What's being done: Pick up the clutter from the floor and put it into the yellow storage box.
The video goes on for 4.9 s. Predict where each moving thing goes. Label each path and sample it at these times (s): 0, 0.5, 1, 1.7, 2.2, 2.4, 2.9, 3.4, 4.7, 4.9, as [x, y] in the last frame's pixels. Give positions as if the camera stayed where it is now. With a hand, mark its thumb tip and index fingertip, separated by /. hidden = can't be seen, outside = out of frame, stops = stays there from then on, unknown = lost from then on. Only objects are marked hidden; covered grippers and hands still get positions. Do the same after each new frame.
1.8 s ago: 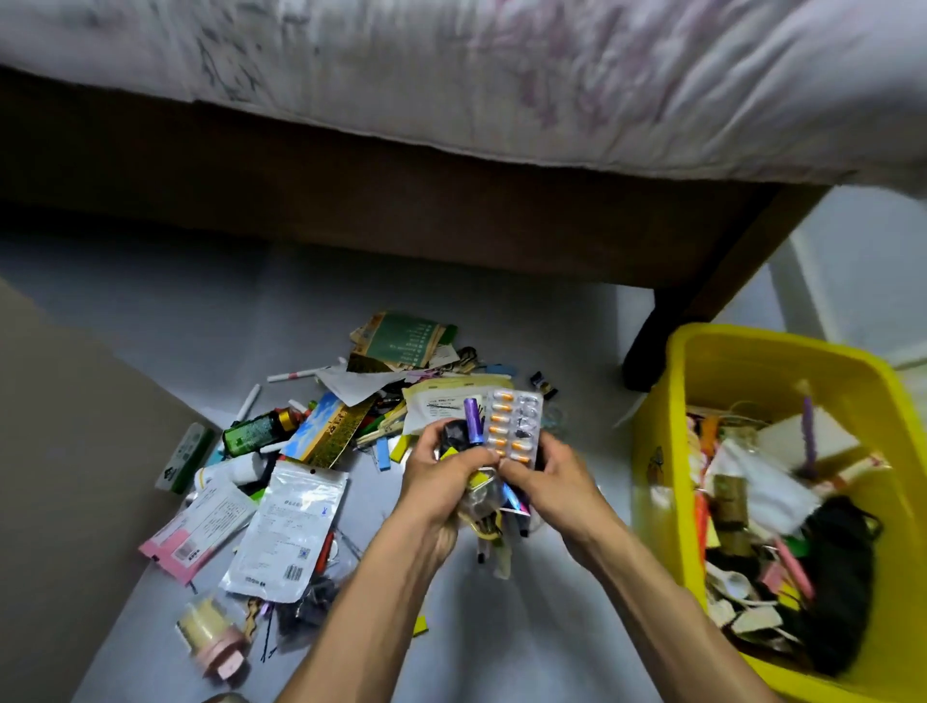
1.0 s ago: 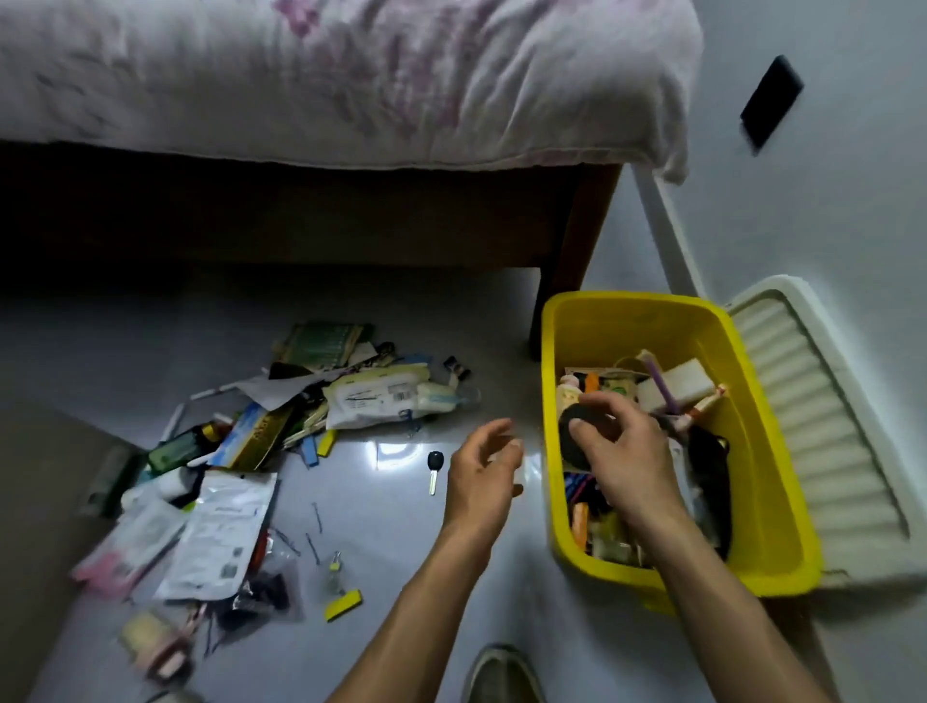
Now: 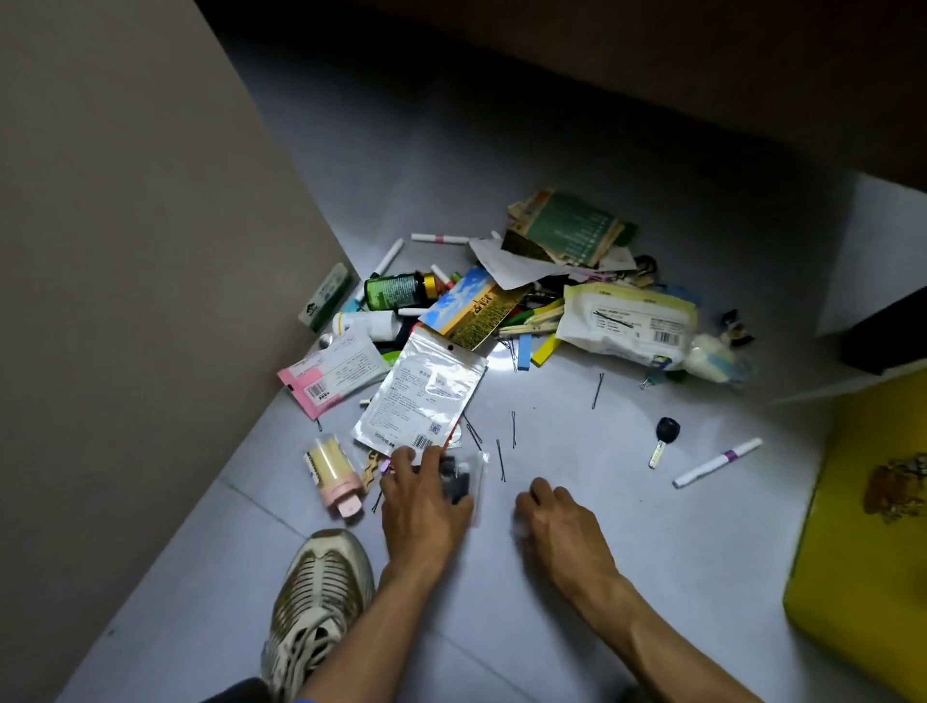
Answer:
clear bag of black items: [458, 481] [477, 467] outside outside stops
yellow block: [546, 518] [575, 493] outside outside stops
few black hairpins: [501, 459] [501, 459] [501, 459] [501, 459] [501, 459] [503, 449] [511, 444] [496, 440] [497, 444] [487, 435]
left hand: [470, 495]/[441, 451] [515, 482]/[493, 451] outside [607, 479]/[614, 457] [467, 465]/[464, 460] [426, 498]/[425, 493] [433, 498]/[426, 502] [436, 502]/[435, 505] [442, 508]/[437, 506] [442, 509]/[440, 517]
right hand: [534, 528]/[530, 519] [570, 476]/[577, 458] outside [722, 492]/[716, 475] [547, 468]/[537, 467] [506, 460]/[514, 472] [513, 457]/[515, 469] [513, 441]/[515, 455] [515, 456]/[517, 461] [495, 440]/[503, 447]

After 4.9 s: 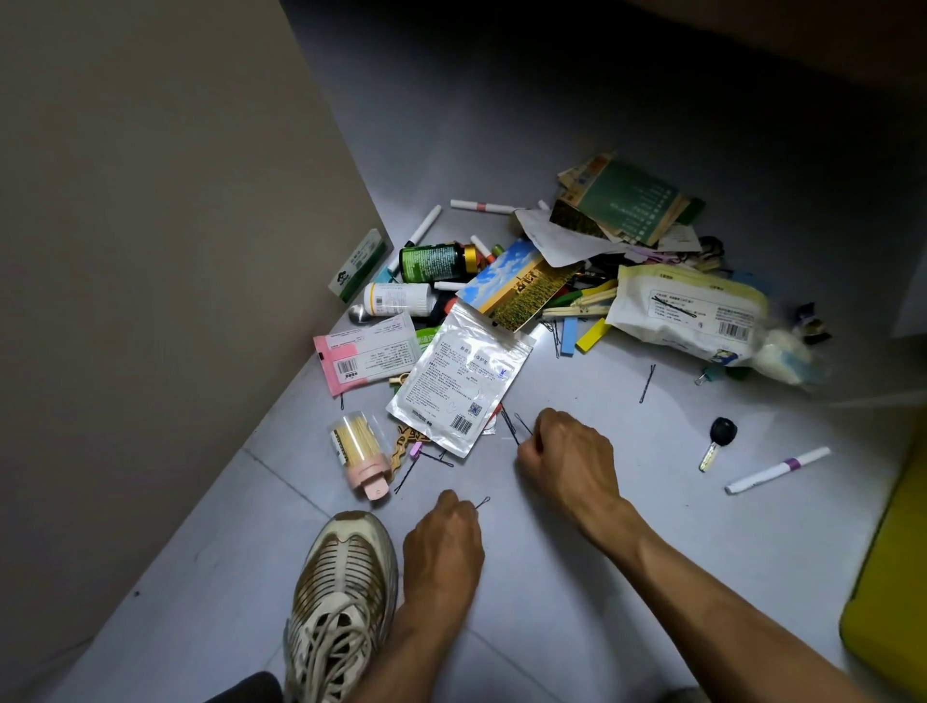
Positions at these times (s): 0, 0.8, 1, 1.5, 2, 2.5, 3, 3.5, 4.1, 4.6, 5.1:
few black hairpins: [523, 426] [524, 421] [524, 459] hidden hidden hidden hidden hidden hidden hidden hidden
white marker with purple band: [778, 470] [778, 470] [778, 470] [760, 470] [691, 433] [763, 460] outside outside outside outside hidden
key with black head: [718, 439] [718, 439] [718, 439] [718, 439] [707, 429] [760, 440] hidden hidden hidden hidden hidden
white and yellow wipes pack: [688, 315] [688, 315] [688, 315] [688, 315] [688, 315] [688, 315] [688, 315] [701, 311] [695, 356] outside outside
small clear bag of white items: [788, 359] [788, 359] [788, 359] [788, 359] [788, 359] [788, 359] [788, 359] [788, 359] [811, 388] outside outside
left hand: [472, 501]/[469, 508] [479, 471]/[497, 455] [508, 424]/[538, 433] [617, 430]/[623, 441] [650, 391]/[647, 398] [720, 448]/[717, 458] outside [781, 366]/[763, 329] [722, 383]/[670, 335] outside outside
right hand: [532, 432]/[541, 440] [525, 442]/[532, 457] [528, 472]/[546, 494] [786, 455]/[805, 466] [718, 437]/[732, 444] [779, 474]/[793, 472] outside [837, 416]/[856, 360] [773, 387]/[787, 375] outside outside

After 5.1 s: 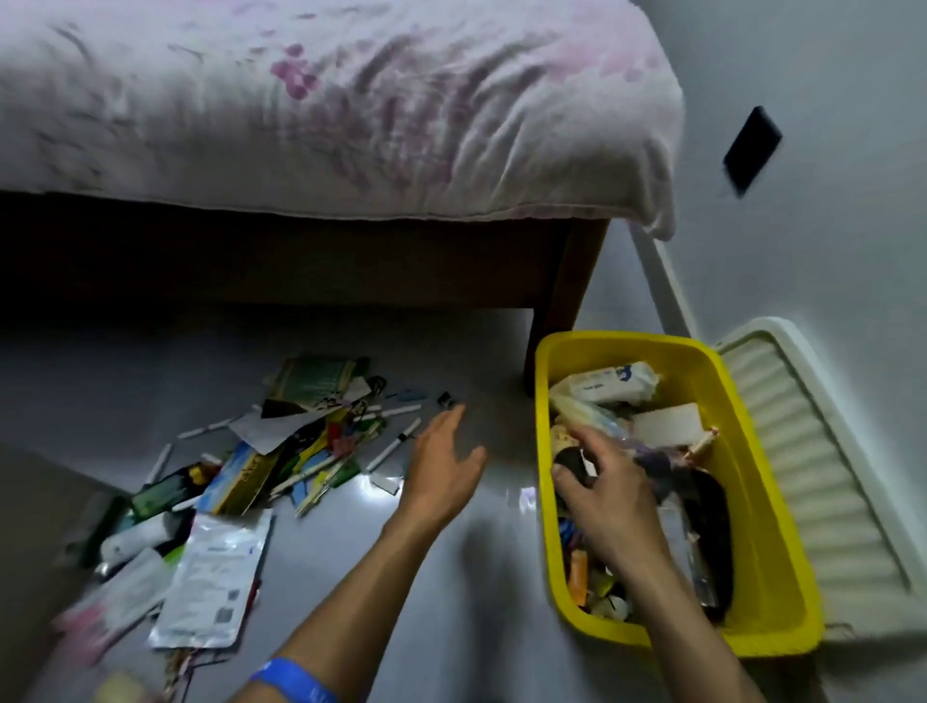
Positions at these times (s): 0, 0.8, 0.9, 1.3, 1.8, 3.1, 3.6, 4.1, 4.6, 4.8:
green booklet with papers: [314, 381] [311, 389] [309, 391] [328, 451] [350, 478] [510, 377] [589, 416] [636, 417] stops
bunch of pens, chopsticks and clips: hidden hidden hidden hidden hidden [333, 548] [333, 548] [333, 548] [348, 542] [349, 533]
yellow plastic spoon: hidden hidden hidden hidden hidden [339, 475] [339, 475] [339, 475] [335, 472] [365, 474]
left hand: [483, 444]/[460, 401] [269, 423]/[247, 392] [261, 422]/[232, 387] [291, 464]/[274, 427] [310, 457]/[278, 456] [485, 435]/[470, 415] [530, 445]/[508, 406] [304, 574]/[301, 543] [332, 533]/[331, 507] [329, 526]/[337, 514]
right hand: [554, 464]/[568, 420] [320, 402]/[323, 362] [300, 398]/[309, 354] [303, 470]/[306, 422] [383, 452]/[425, 425] [523, 402]/[549, 379] [609, 428]/[624, 391] [370, 550]/[369, 515] [323, 520]/[334, 513] [330, 524]/[320, 525]

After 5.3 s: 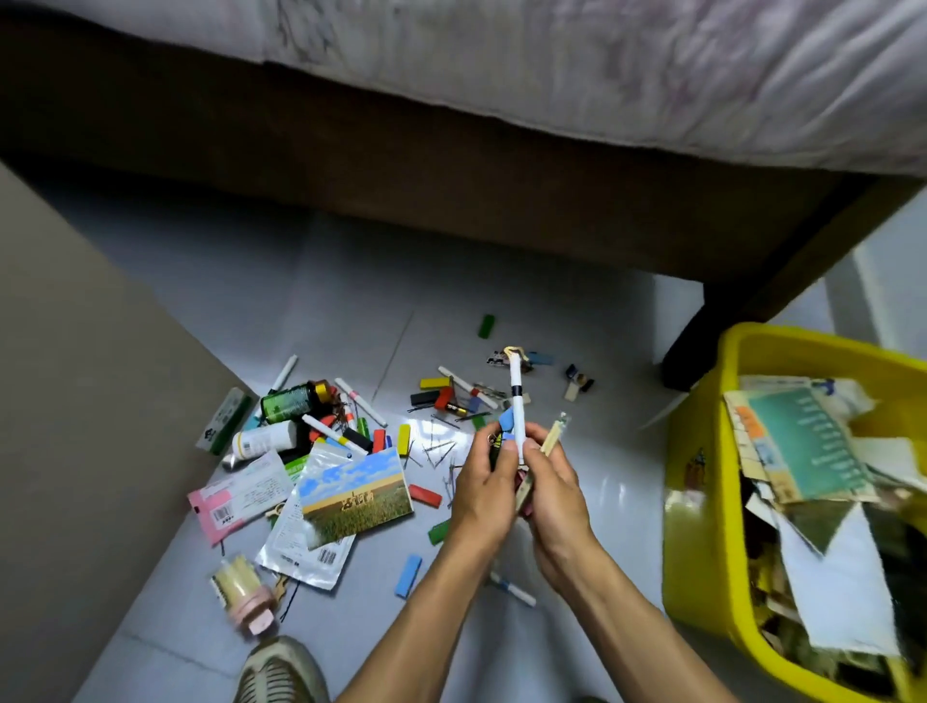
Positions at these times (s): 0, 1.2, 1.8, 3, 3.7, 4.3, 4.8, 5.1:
bunch of pens, chopsticks and clips: [521, 442] [851, 567] stops
white marker: [513, 590] [513, 590] [513, 590] [494, 631] outside [604, 568] [573, 567] [567, 551]
yellow block: hidden hidden outside outside outside [613, 590] [580, 590] [574, 575]
green block: [440, 532] [440, 532] [440, 532] [440, 532] [440, 532] [467, 529] [447, 530] [441, 510]
green block: hidden hidden [567, 668] [497, 648] hidden hidden hidden hidden
left hand: [523, 438]/[529, 421] [681, 462]/[670, 434] [641, 472]/[628, 442] [470, 582]/[457, 574] [420, 572]/[439, 555] [463, 536]/[457, 529] [468, 538]/[458, 551] [445, 516]/[444, 492]
right hand: [529, 443]/[517, 425] [809, 509]/[832, 482] [782, 538]/[807, 492] [513, 642]/[508, 625] outside [592, 576]/[612, 578] [562, 578]/[575, 581] [563, 577]/[564, 567]

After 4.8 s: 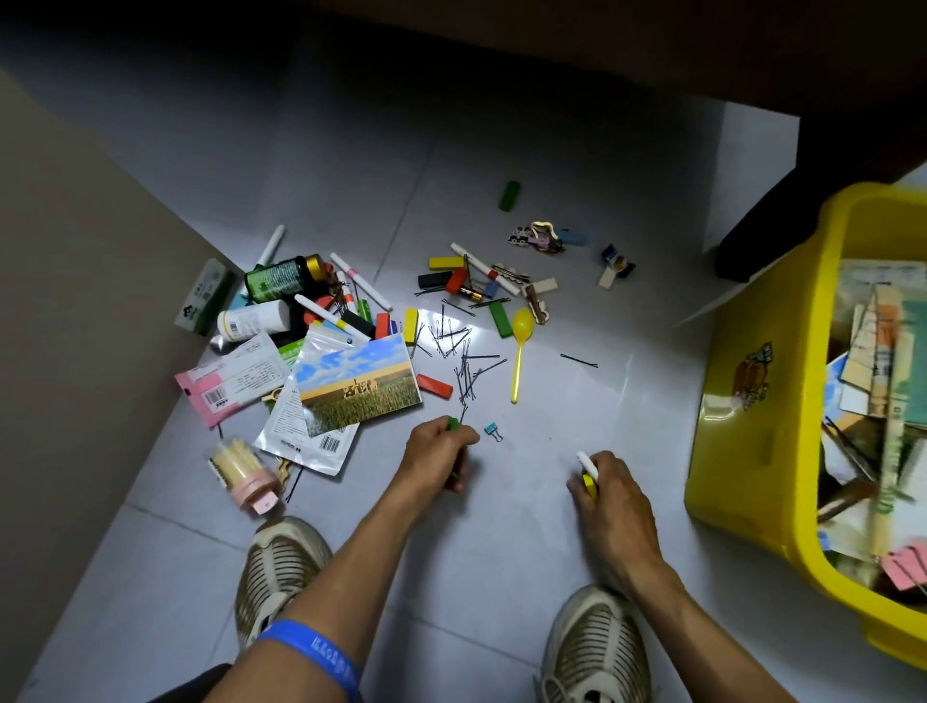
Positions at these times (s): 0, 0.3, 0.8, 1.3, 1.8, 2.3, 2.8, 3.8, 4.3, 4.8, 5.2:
yellow plastic spoon: [521, 339] [521, 339] [521, 333] [524, 347] [512, 361] [847, 307] outside hidden hidden hidden hidden
white marker: [588, 465] [584, 449] [539, 373] [522, 367] [505, 371] outside hidden hidden hidden hidden hidden
yellow block: [589, 486] [585, 471] [536, 393] [521, 385] hidden hidden hidden hidden hidden hidden hidden
green block: [452, 425] [446, 405] [446, 386] [441, 388] [441, 382] [666, 354] hidden hidden hidden hidden hidden
red block: [433, 387] [423, 383] [439, 394] [458, 407] [458, 400] [682, 352] hidden hidden hidden hidden hidden
postcard with field and sky: [358, 384] [358, 384] [358, 384] [358, 384] [358, 384] [358, 384] [358, 384] [395, 367] [419, 373] [414, 391] [425, 400]
silver foil pouch: [307, 431] [307, 431] [307, 431] [307, 431] [307, 431] [307, 431] [307, 431] [307, 431] [341, 394] [367, 374] [387, 386]
left hand: [474, 433]/[463, 445] [450, 410]/[449, 386] [451, 390]/[440, 394] [453, 401]/[466, 393] [461, 400]/[465, 385] [701, 317]/[712, 330] [864, 331]/[835, 303] [363, 387]/[355, 373] [337, 400]/[289, 379] [329, 372]/[335, 368] [263, 387]/[229, 355]
right hand: [573, 474]/[587, 477] [574, 473]/[576, 464] [508, 382]/[522, 392] [506, 372]/[532, 376] [504, 377]/[518, 383] [805, 344]/[813, 376] outside [408, 375]/[418, 365] [422, 380]/[422, 374] [414, 382]/[430, 354] [426, 393]/[434, 363]

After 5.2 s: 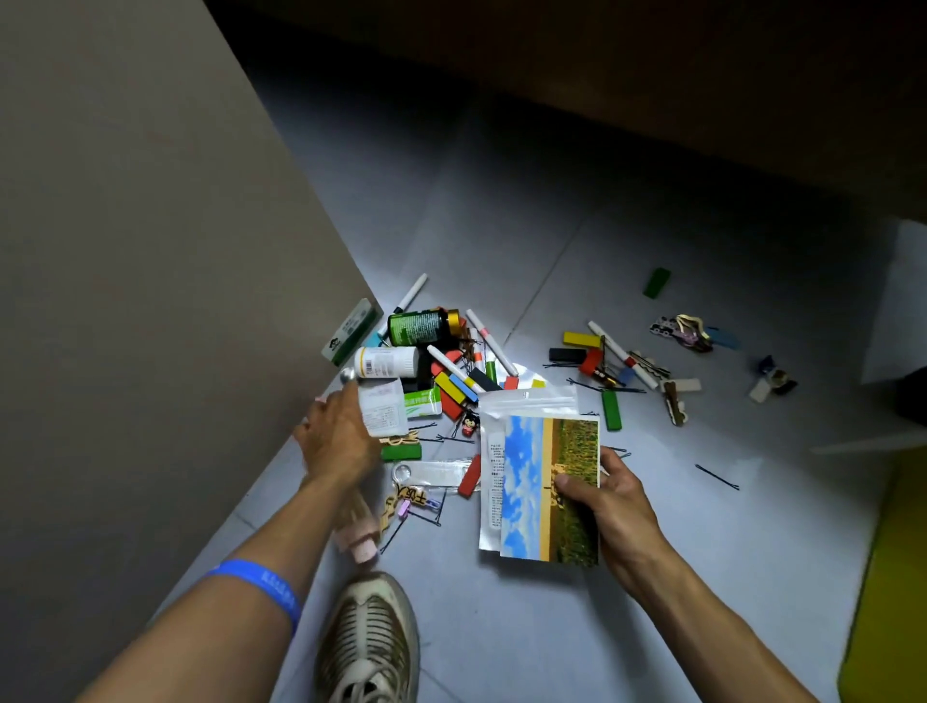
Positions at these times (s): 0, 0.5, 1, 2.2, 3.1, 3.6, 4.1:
postcard with field and sky: [549, 488] [563, 496] [580, 482] outside hidden hidden hidden
silver foil pouch: [507, 461] [548, 419] [559, 420] outside outside hidden hidden
pink and white packet: [369, 409] [468, 426] [540, 482] outside outside hidden hidden
green bottle with gold cap: [423, 326] [423, 326] [423, 326] [423, 326] [423, 326] [435, 324] [423, 351]
white bottle: [387, 362] [387, 362] [387, 362] [387, 362] [387, 362] [387, 362] [354, 391]
left hand: [383, 432]/[359, 393] [484, 433]/[453, 419] [525, 470]/[523, 464] [803, 522]/[828, 519] [542, 410]/[545, 397] [455, 321]/[417, 286] [444, 344]/[414, 335]
right hand: [553, 482]/[564, 449] [568, 489]/[566, 472] [556, 480]/[560, 462] outside [713, 461]/[721, 404] [543, 365]/[541, 321] [448, 382]/[489, 317]

